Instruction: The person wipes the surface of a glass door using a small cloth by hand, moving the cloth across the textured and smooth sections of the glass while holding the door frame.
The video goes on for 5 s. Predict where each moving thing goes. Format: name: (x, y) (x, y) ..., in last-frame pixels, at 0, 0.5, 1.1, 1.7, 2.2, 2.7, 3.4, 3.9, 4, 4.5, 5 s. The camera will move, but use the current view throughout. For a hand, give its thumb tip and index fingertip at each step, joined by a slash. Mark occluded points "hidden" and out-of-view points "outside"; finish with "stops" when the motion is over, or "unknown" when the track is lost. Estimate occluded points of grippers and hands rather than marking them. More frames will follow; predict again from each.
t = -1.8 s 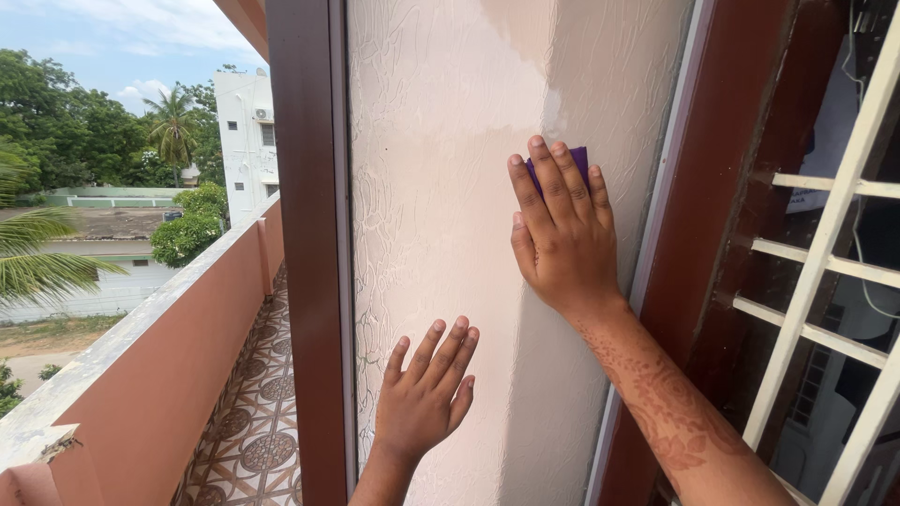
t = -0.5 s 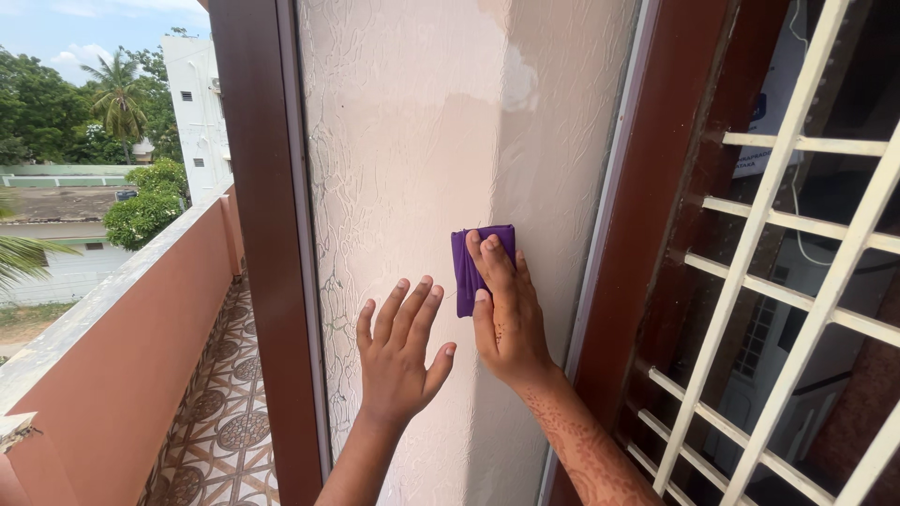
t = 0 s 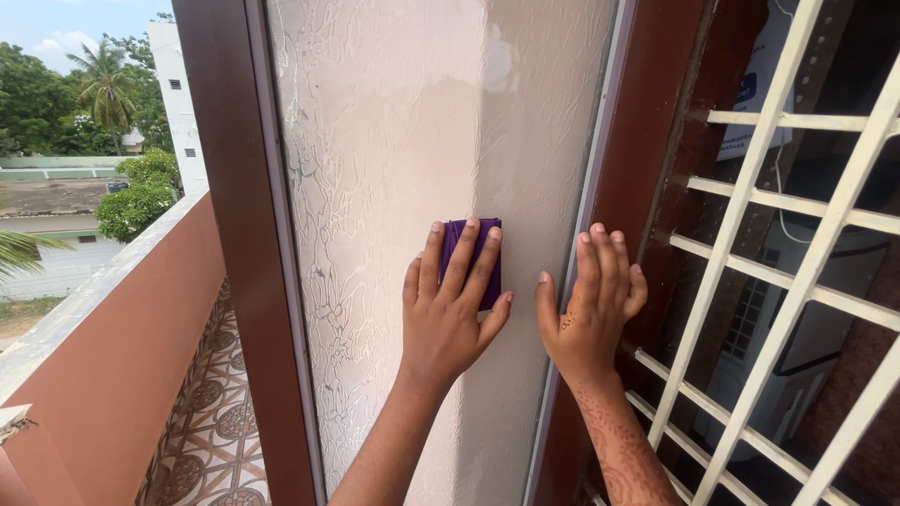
folded purple cloth: (470, 261) (509, 299) (522, 229) (542, 230) (545, 257) (552, 212) (521, 307) (511, 204) (505, 222) (496, 291) (495, 242)
left hand: (502, 288)/(493, 232) (541, 328)/(538, 284) (553, 237)/(564, 184) (574, 237)/(592, 189) (581, 276)/(591, 226) (587, 221)/(604, 168) (556, 321)/(568, 282) (543, 217)/(562, 162) (540, 236)/(552, 184) (534, 300)/(538, 258) (534, 253)/(540, 204)
right hand: (547, 278)/(583, 239) (572, 295)/(601, 256) (572, 296)/(598, 258) (573, 298)/(600, 261) stops

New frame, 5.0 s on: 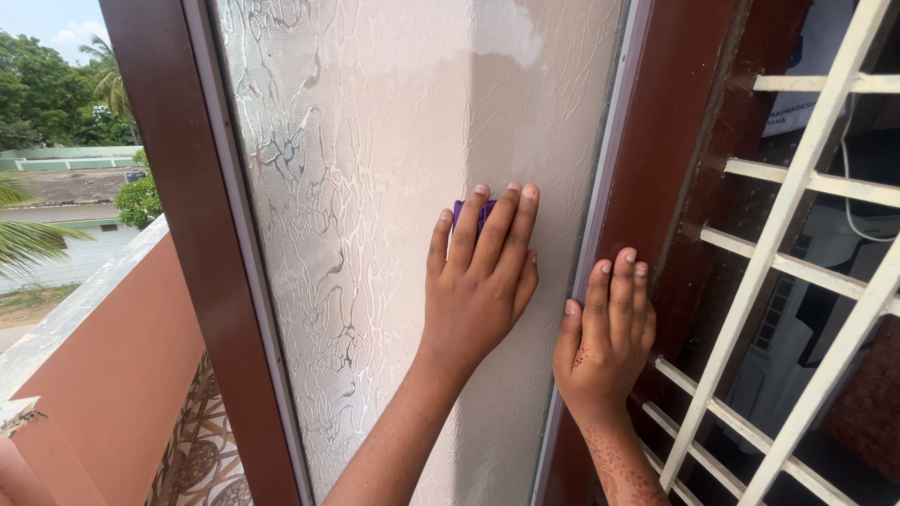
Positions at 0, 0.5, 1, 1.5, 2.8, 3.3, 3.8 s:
folded purple cloth: (481, 236) (472, 256) (441, 279) (432, 233) (327, 275) (313, 220) (312, 234)
left hand: (526, 248)/(530, 192) (515, 271)/(522, 217) (486, 287)/(483, 239) (481, 246)/(484, 192) (353, 274)/(322, 224) (343, 219)/(317, 159) (344, 239)/(314, 180)

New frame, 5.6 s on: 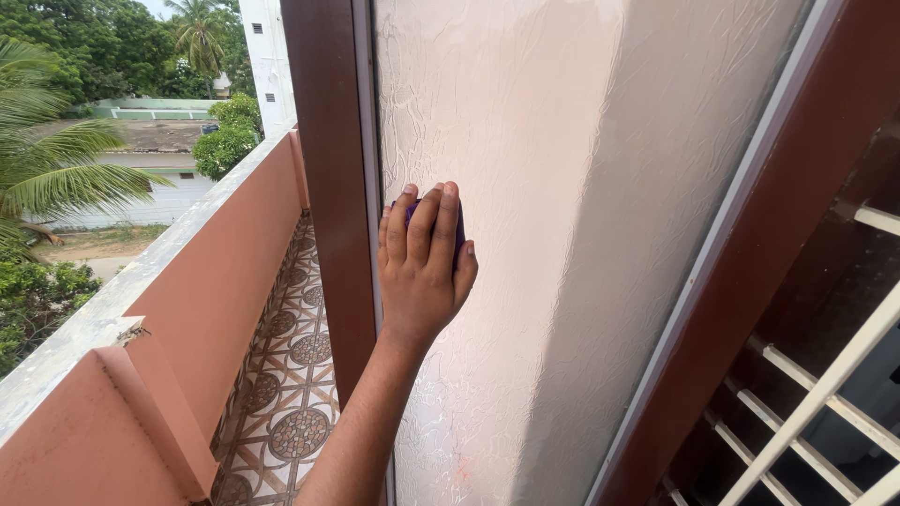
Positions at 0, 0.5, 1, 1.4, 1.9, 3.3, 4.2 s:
folded purple cloth: (435, 235) (429, 234) (432, 241) (444, 241) (461, 214) (474, 225) (495, 213)
left hand: (463, 242)/(450, 190) (462, 241)/(447, 192) (462, 245)/(449, 194) (472, 242)/(450, 183) (439, 251)/(407, 166) (359, 26)/outside (318, 57)/(287, 6)

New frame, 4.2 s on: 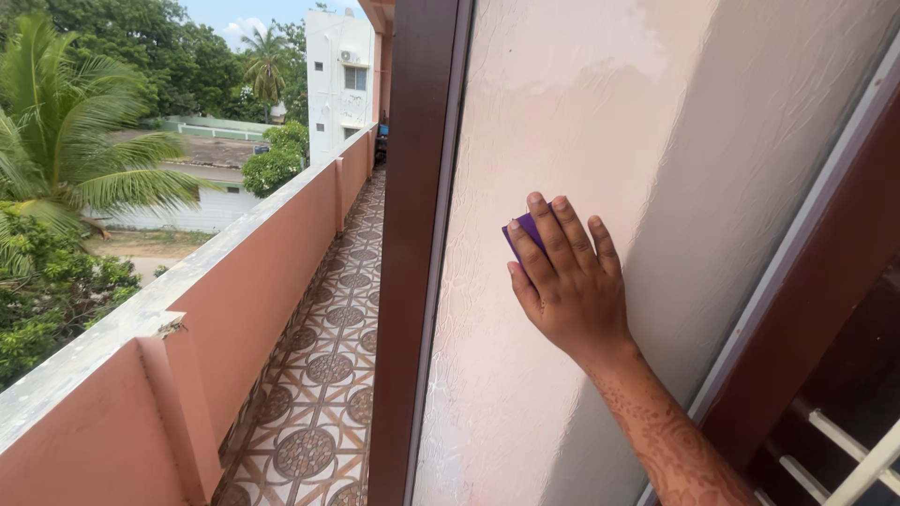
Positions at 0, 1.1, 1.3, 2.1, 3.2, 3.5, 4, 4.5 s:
folded purple cloth: (539, 247) (633, 206) (644, 207) (662, 187) (617, 191) (692, 168) (650, 175) (542, 242)
left hand: (407, 92)/(386, 47) (479, 172)/(465, 95) (495, 179)/(482, 111) (488, 187)/(484, 126) (488, 188)/(481, 128) (486, 187)/(481, 127) (485, 189)/(479, 131) (440, 187)/(408, 133)
right hand: (507, 269)/(505, 228) (594, 223)/(614, 167) (613, 223)/(631, 166) (608, 202)/(638, 144) (576, 217)/(586, 164) (647, 181)/(669, 123) (616, 193)/(630, 137) (527, 267)/(499, 233)

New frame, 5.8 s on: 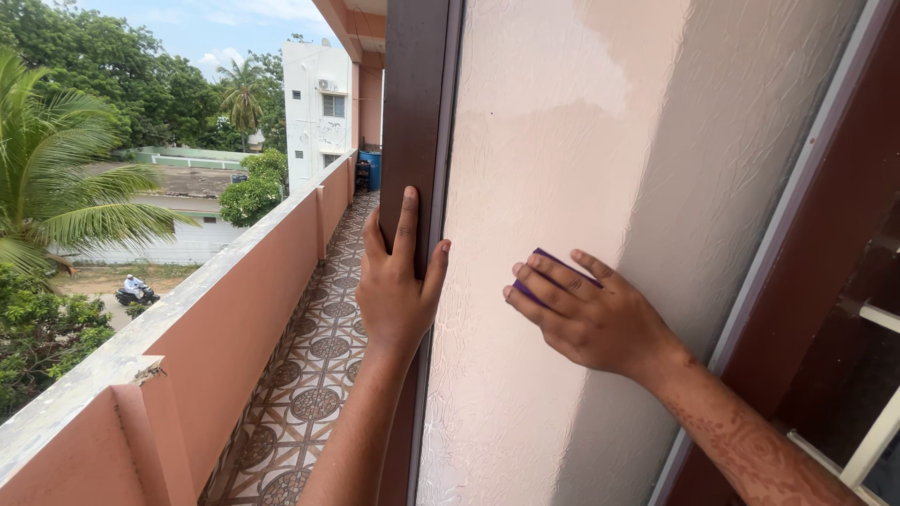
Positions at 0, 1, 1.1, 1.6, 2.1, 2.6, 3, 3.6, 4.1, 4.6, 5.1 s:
folded purple cloth: (553, 284) (559, 285) (621, 234) (569, 216) (543, 216) (517, 249) (560, 165) (586, 104) (610, 85) (544, 106) (538, 216)
left hand: (444, 243)/(409, 192) (448, 243)/(415, 192) (447, 244)/(414, 194) (445, 250)/(414, 202) stops
right hand: (541, 317)/(515, 287) (545, 296)/(536, 261) (594, 245)/(603, 203) (559, 231)/(549, 183) (531, 241)/(511, 201) (506, 269)/(482, 234) (530, 194)/(529, 140) (552, 135)/(554, 71) (563, 119)/(570, 57) (518, 136)/(507, 84) (530, 249)/(508, 210)

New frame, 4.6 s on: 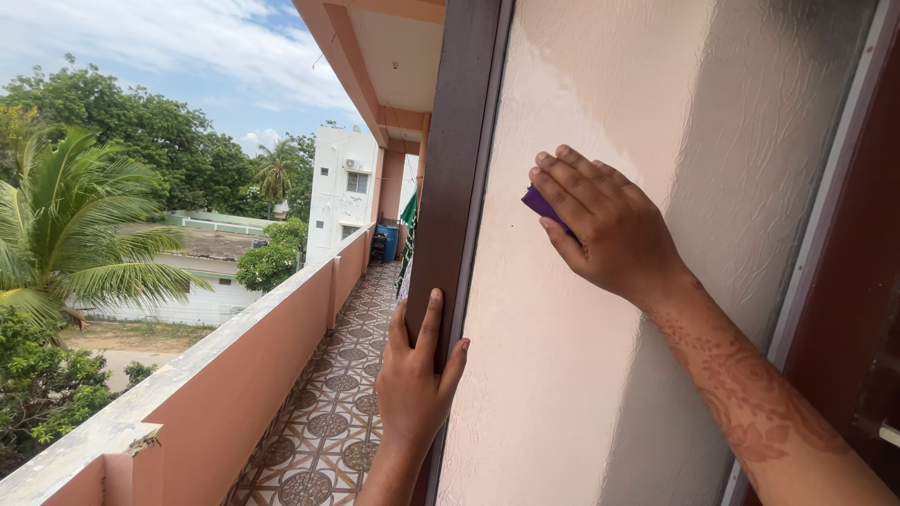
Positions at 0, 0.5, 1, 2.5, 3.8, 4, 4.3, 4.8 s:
folded purple cloth: (565, 205) (559, 305) (570, 414) (682, 395) (681, 332) (653, 408) (643, 469) (564, 494)
left hand: (464, 340)/(435, 291) (465, 339)/(436, 290) (463, 336)/(434, 286) (728, 448)/(728, 373) (739, 399)/(725, 312) (712, 470)/(696, 391) outside/(692, 456) outside/(572, 478)
right hand: (540, 230)/(530, 185) (552, 337)/(530, 298) (549, 436)/(535, 397) (749, 477)/(803, 449) (750, 485)/(800, 460) (752, 485)/(800, 461) (753, 482)/(802, 458) (755, 500)/(797, 474)

